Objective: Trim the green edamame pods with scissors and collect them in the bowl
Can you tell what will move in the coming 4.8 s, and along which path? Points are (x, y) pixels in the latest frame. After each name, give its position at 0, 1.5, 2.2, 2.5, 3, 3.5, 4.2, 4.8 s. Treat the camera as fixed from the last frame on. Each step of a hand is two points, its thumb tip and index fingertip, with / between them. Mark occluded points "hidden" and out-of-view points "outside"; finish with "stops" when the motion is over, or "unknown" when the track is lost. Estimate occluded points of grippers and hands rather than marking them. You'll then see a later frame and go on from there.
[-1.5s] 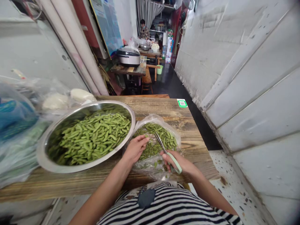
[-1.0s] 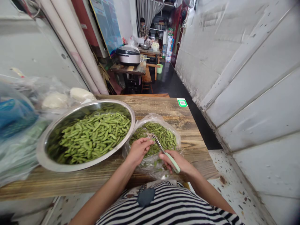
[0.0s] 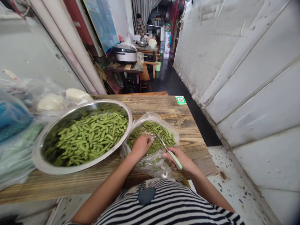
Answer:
handful of green edamame pods: hidden hidden hidden (148, 139) (147, 140) (146, 141) (145, 140) (154, 144)
left hand: (150, 142)/(151, 143) (117, 132)/(110, 124) (151, 144)/(155, 141) (151, 139)/(151, 138) (152, 141)/(150, 141) (152, 141)/(149, 141) (149, 138)/(147, 140) (159, 145)/(159, 145)
right hand: (163, 154)/(164, 156) (163, 153)/(165, 153) (165, 154)/(166, 154) (163, 156)/(165, 154) (161, 157)/(161, 152) (160, 157)/(164, 157) (157, 158)/(159, 159) (166, 152)/(168, 152)

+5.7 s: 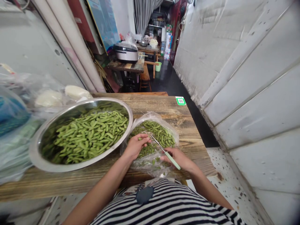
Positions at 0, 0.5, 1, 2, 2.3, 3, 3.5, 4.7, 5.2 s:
scissors with pale green handles: (165, 152) (164, 152) (164, 152) (169, 149) (177, 147) (179, 150) (169, 153) (165, 152) (165, 152)
handful of green edamame pods: (146, 139) (146, 140) (146, 140) (119, 140) hidden hidden hidden hidden hidden
left hand: (151, 138)/(148, 136) (152, 140)/(149, 139) (147, 136)/(145, 137) (129, 133)/(126, 135) (127, 130)/(126, 121) (155, 140)/(158, 141) (154, 140)/(151, 137) (151, 137)/(148, 139) (148, 136)/(145, 136)
right hand: (160, 159)/(163, 157) (159, 159)/(163, 159) (159, 159)/(160, 157) (162, 154)/(165, 155) (171, 149)/(172, 150) (174, 148)/(178, 142) (165, 156)/(165, 151) (161, 158)/(160, 157) (159, 157)/(160, 157)

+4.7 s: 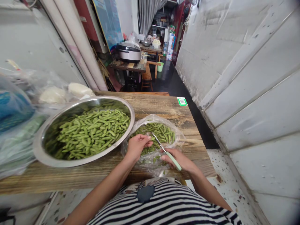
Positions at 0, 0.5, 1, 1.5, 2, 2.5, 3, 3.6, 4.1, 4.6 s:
scissors with pale green handles: (166, 152) (165, 152) (164, 151) (163, 150) (166, 152) (172, 149) (172, 150) (172, 150) (165, 151) (164, 150)
left hand: (153, 136)/(149, 138) (149, 135)/(147, 135) (148, 136)/(146, 134) (150, 138)/(149, 136) (151, 140)/(150, 140) (153, 137)/(153, 138) (155, 138)/(157, 136) (156, 138)/(158, 138) (154, 139)/(152, 140) (148, 136)/(145, 138)
right hand: (161, 157)/(160, 156) (160, 156)/(160, 156) (159, 157)/(160, 155) (160, 157)/(160, 153) (161, 157)/(165, 158) (166, 153)/(168, 154) (166, 154)/(167, 153) (167, 153)/(167, 153) (159, 156)/(160, 156) (159, 153)/(159, 156)

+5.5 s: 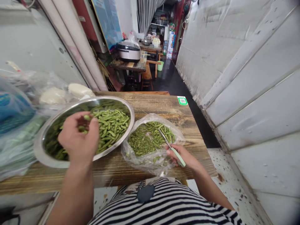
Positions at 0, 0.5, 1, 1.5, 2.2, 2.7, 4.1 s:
scissors with pale green handles: (171, 148) (173, 149) (166, 153) (165, 153) (165, 153) (164, 154) (169, 151)
left hand: (103, 123)/(93, 115) (159, 146)/(159, 149) (155, 142)/(152, 142) (152, 142)/(151, 141) (150, 137)/(147, 138) (150, 139)/(147, 140) (154, 138)/(154, 135)
right hand: (166, 152)/(165, 152) (167, 152)/(167, 153) (161, 160)/(161, 156) (160, 159)/(162, 159) (160, 156)/(160, 159) (159, 156)/(162, 163) (164, 156)/(166, 156)

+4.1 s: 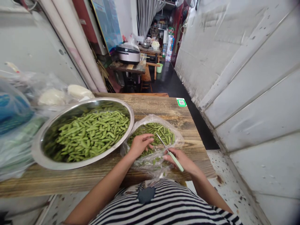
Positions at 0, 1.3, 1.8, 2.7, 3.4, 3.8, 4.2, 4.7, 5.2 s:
scissors with pale green handles: (169, 152) (164, 152) (163, 153) (171, 149) (166, 151) (162, 152) (162, 153) (162, 154) (168, 151)
handful of green edamame pods: hidden (144, 138) (146, 142) (151, 142) (146, 139) (145, 142) (146, 140) (147, 140) hidden
left hand: (153, 139)/(154, 136) (148, 139)/(145, 139) (151, 142)/(147, 149) (154, 144)/(155, 144) (151, 139)/(149, 141) (149, 142)/(148, 142) (147, 138)/(143, 140) (148, 140)/(144, 143) (99, 121)/(90, 114)
right hand: (164, 157)/(165, 157) (158, 158)/(161, 158) (158, 160)/(157, 155) (166, 153)/(168, 152) (161, 157)/(162, 157) (158, 157)/(161, 159) (158, 157)/(158, 159) (157, 157)/(159, 161) (163, 154)/(164, 156)

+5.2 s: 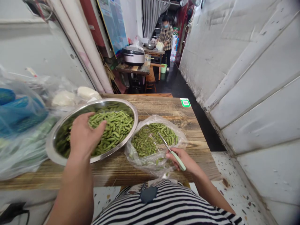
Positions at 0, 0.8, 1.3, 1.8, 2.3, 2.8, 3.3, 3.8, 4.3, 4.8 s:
scissors with pale green handles: (171, 151) (176, 150) (167, 152) (165, 152) (166, 154) (174, 149) (180, 150) (171, 153) (166, 151) (166, 154)
handful of green edamame pods: hidden (155, 135) (149, 140) (148, 142) (148, 140) (109, 128) hidden hidden hidden hidden
left hand: (104, 121)/(97, 115) (157, 138)/(159, 135) (154, 142)/(152, 142) (151, 140)/(147, 139) (151, 139)/(147, 140) (122, 127)/(114, 123) unknown
right hand: (166, 154)/(167, 156) (171, 154)/(172, 155) (161, 158)/(163, 159) (159, 158)/(161, 158) (161, 158)/(161, 160) (168, 153)/(170, 154) (175, 154)/(175, 153) (167, 158)/(167, 156) (160, 156)/(162, 156) (160, 160)/(162, 159)

